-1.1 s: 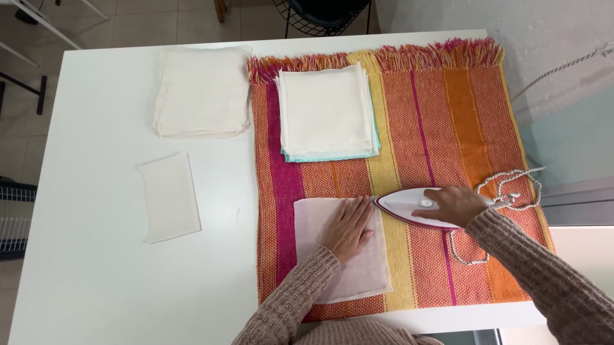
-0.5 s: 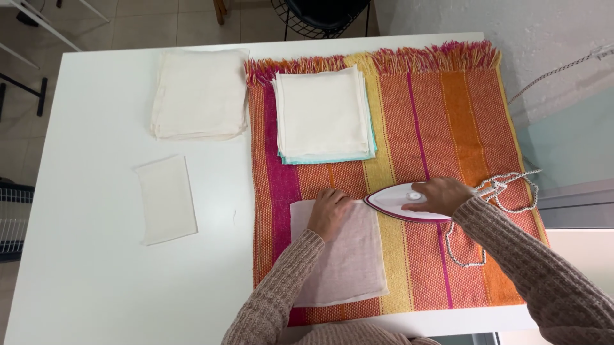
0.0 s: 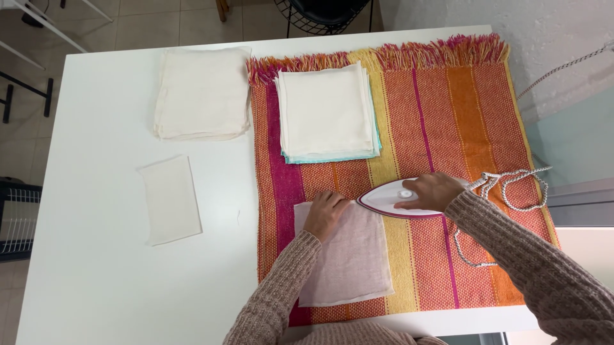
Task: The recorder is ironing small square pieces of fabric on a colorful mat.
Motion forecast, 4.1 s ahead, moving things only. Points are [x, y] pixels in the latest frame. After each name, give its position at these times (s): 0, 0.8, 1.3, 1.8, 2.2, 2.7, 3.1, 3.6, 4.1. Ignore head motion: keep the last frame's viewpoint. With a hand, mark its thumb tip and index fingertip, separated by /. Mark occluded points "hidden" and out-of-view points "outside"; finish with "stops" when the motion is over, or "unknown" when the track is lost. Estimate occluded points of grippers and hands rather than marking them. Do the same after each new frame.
white and magenta clothes iron: [407, 197] [378, 196] [355, 197] [333, 201] [329, 198] [332, 201] [372, 205] [416, 208] [453, 201]
left hand: [346, 203]/[349, 203] [297, 208]/[301, 206] [292, 210]/[298, 205] [271, 221]/[277, 201] [272, 217]/[274, 204] [268, 219]/[262, 199] [311, 225]/[299, 201] [311, 213]/[307, 195] [371, 205]/[366, 195]
right hand: [398, 206]/[412, 193] [369, 204]/[382, 190] [343, 204]/[359, 192] [321, 212]/[336, 195] [312, 205]/[331, 191] [316, 207]/[334, 193] [356, 207]/[371, 193] [398, 200]/[417, 201] [422, 212]/[434, 201]

